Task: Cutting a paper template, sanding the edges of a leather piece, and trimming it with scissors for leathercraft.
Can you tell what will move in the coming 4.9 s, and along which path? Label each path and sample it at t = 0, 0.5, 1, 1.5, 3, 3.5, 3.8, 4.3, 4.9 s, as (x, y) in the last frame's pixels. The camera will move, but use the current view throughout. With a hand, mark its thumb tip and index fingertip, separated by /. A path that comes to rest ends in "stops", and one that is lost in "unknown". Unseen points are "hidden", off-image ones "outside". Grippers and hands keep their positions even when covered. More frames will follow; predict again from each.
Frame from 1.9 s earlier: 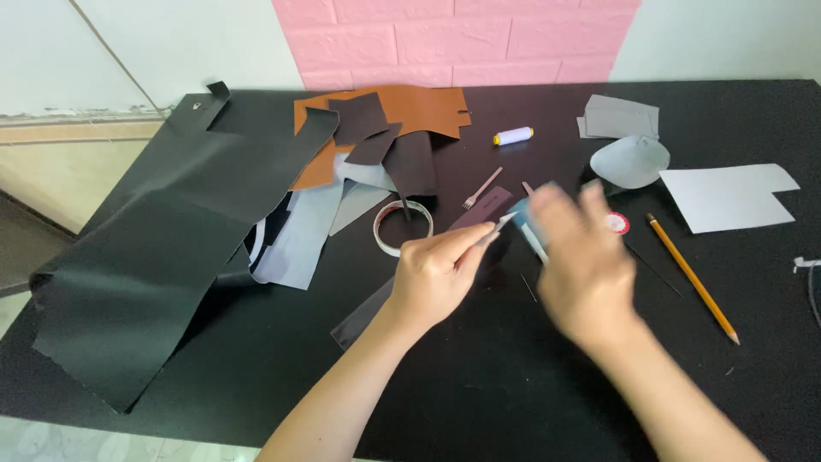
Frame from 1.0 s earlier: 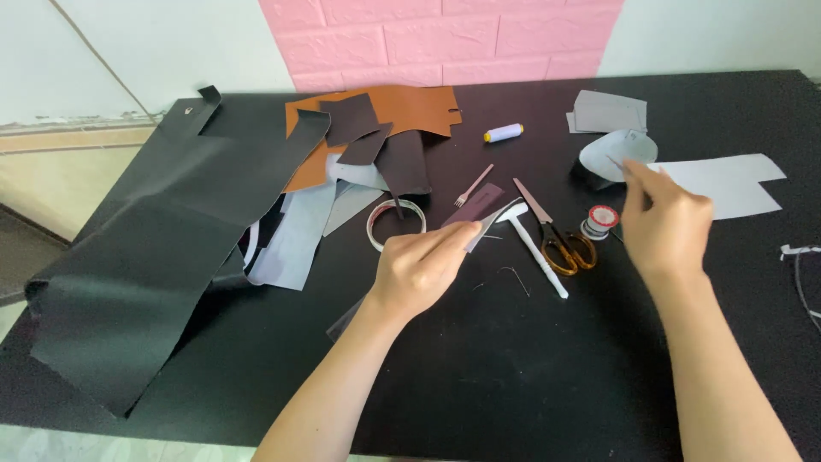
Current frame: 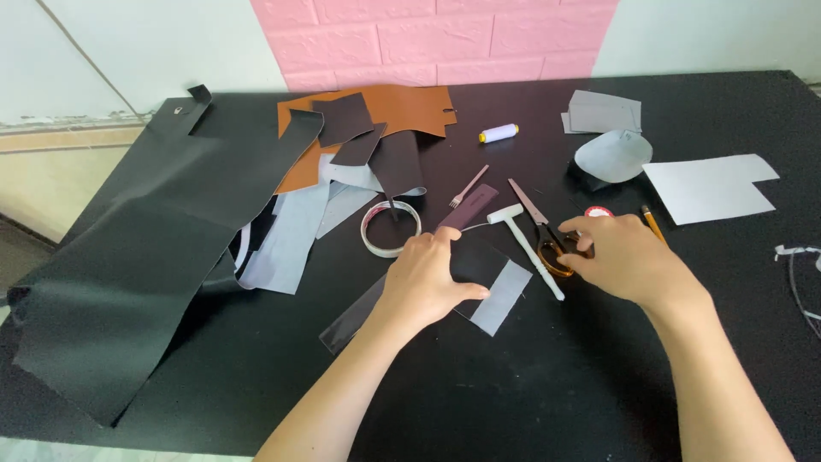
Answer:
black and grey leather card holder: (480, 281) (456, 232) (425, 208) (408, 200) (393, 191) (388, 189) (386, 189) (390, 190) (395, 190)
scissors with amber handles: (545, 231) (551, 235) (562, 207) (511, 208) (490, 211) (488, 212) (486, 210) (506, 202) (492, 209)
left hand: (489, 291)/(458, 235) (461, 235)/(449, 221) (434, 199)/(418, 190) (414, 189)/(396, 181) (397, 182)/(386, 180) (393, 182)/(379, 180) (391, 181)/(377, 180) (393, 180)/(380, 178) (397, 184)/(383, 180)
right hand: (567, 256)/(562, 233) (562, 268)/(569, 237) (573, 234)/(579, 190) (540, 254)/(527, 196) (518, 249)/(514, 202) (516, 251)/(510, 202) (516, 248)/(510, 202) (529, 239)/(519, 190) (522, 249)/(517, 200)

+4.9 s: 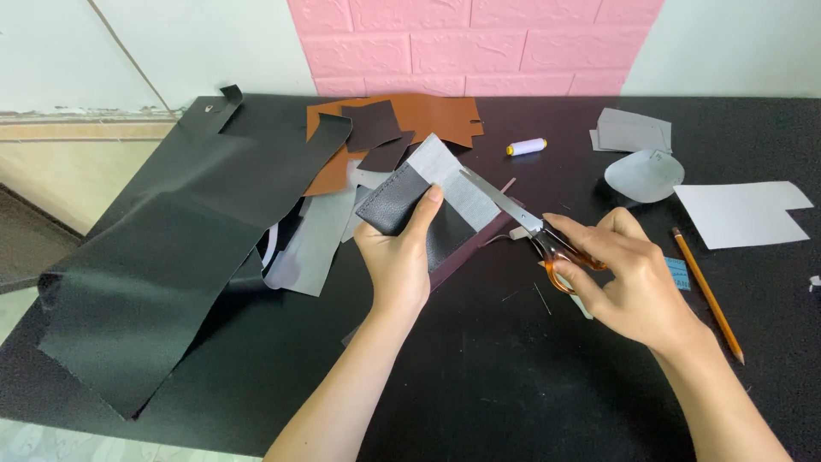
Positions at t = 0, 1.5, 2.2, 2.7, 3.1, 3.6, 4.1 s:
left hand: (433, 195)/(416, 190) (437, 195)/(424, 192) (443, 199)/(412, 195) (450, 200)/(424, 197) (447, 200)/(410, 198) (454, 199)/(424, 202) (446, 202)/(421, 197)

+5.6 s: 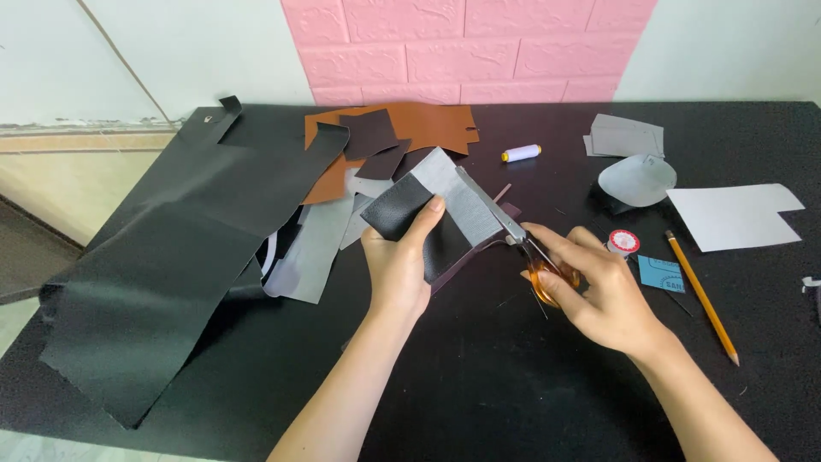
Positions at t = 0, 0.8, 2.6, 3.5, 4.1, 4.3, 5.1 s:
left hand: (444, 204)/(420, 211) (448, 203)/(431, 219) (463, 206)/(438, 225) (465, 205)/(440, 224) (464, 204)/(442, 223) (464, 203)/(442, 222) (458, 205)/(433, 223)

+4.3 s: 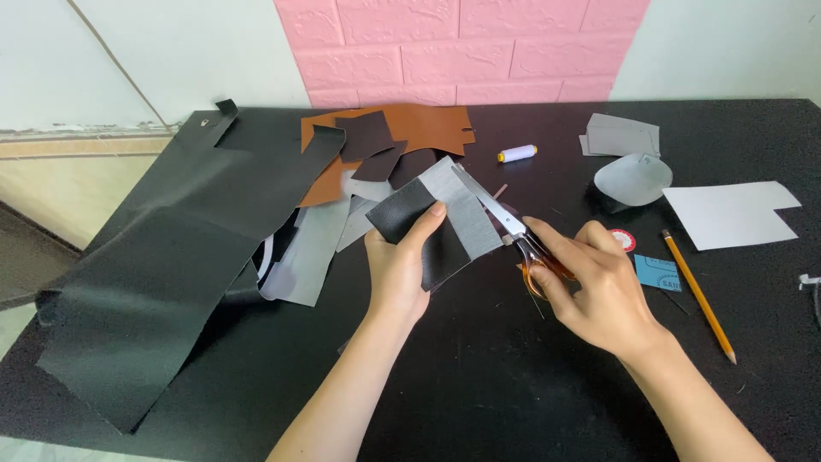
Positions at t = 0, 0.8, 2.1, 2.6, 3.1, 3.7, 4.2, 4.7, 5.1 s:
black and grey leather card holder: (434, 222) (431, 220) (453, 201) (408, 190) (407, 192) (420, 198) (431, 203) (443, 207) (441, 208)
scissors with amber handles: (517, 230) (520, 223) (518, 231) (498, 250) (484, 252) (493, 255) (501, 249) (503, 242) (522, 227)
left hand: (459, 205)/(437, 223) (453, 207)/(428, 224) (464, 209)/(455, 196) (436, 201)/(421, 211) (431, 208)/(394, 213) (445, 208)/(431, 213) (453, 211)/(432, 210) (465, 221)/(450, 222) (464, 221)/(446, 223)
right hand: (533, 265)/(532, 228) (539, 261)/(533, 219) (521, 276)/(514, 235) (504, 293)/(489, 251) (494, 295)/(482, 254) (499, 293)/(483, 255) (509, 287)/(489, 250) (511, 280)/(494, 243) (524, 270)/(518, 232)

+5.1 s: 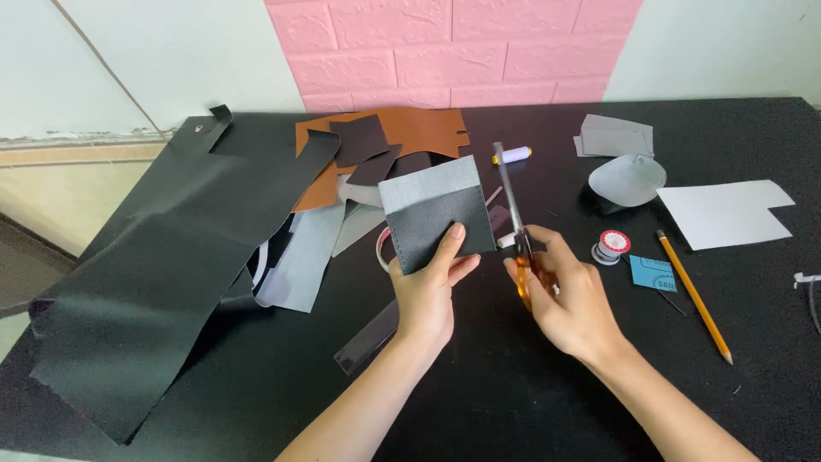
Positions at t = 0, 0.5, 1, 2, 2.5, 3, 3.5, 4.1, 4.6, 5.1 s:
black and grey leather card holder: (436, 213) (438, 215) (435, 214) (440, 217) (437, 218) (436, 218) (437, 218) (494, 242) (472, 291) (456, 268)
scissors with amber handles: (518, 231) (512, 232) (518, 232) (509, 238) (508, 236) (510, 238) (508, 236) (547, 219) (510, 248) (515, 242)
left hand: (459, 225)/(442, 228) (464, 225)/(447, 225) (460, 226)/(445, 225) (465, 225)/(450, 226) (464, 229)/(453, 231) (461, 229)/(453, 232) (461, 228)/(454, 229) (504, 247)/(488, 244) (497, 259)/(491, 248) (449, 220)/(450, 212)
right hand: (521, 273)/(514, 236) (521, 273)/(523, 234) (522, 273)/(525, 235) (516, 279)/(523, 236) (522, 279)/(525, 240) (514, 281)/(521, 245) (523, 277)/(524, 239) (537, 257)/(539, 217) (516, 285)/(503, 239) (539, 275)/(528, 233)

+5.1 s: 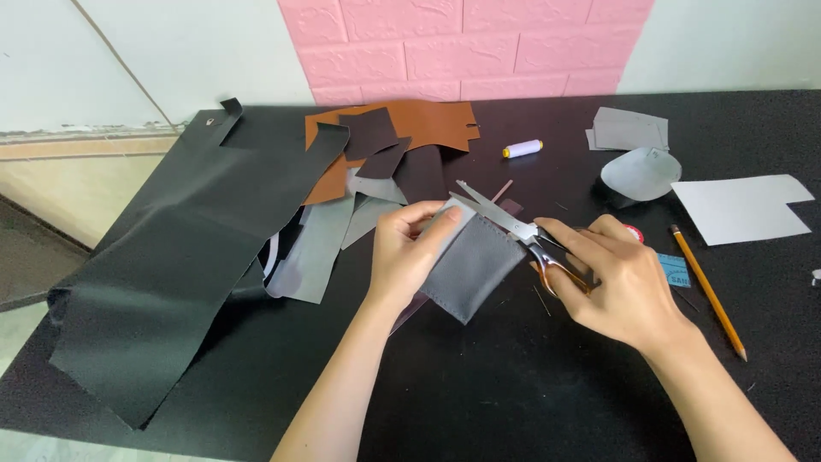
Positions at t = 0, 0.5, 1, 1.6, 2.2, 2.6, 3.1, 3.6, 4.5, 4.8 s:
black and grey leather card holder: (467, 261) (465, 255) (465, 255) (463, 257) (463, 257) (464, 255) (463, 257) (462, 255) (489, 250) (506, 255)
scissors with amber handles: (527, 235) (525, 238) (526, 237) (520, 237) (519, 236) (520, 241) (519, 239) (519, 240) (542, 222) (560, 207)
left hand: (461, 212)/(461, 204) (459, 216)/(459, 202) (456, 217)/(457, 200) (458, 218)/(462, 207) (457, 220)/(462, 207) (457, 221)/(461, 208) (457, 220)/(460, 205) (457, 222)/(460, 210) (463, 213)/(443, 184) (500, 258)/(473, 201)
right hand: (551, 269)/(541, 225) (549, 262)/(537, 222) (552, 258)/(539, 224) (543, 266)/(533, 223) (545, 266)/(531, 223) (542, 267)/(529, 224) (541, 268)/(529, 224) (540, 269)/(528, 224) (532, 249)/(528, 229) (551, 243)/(549, 214)

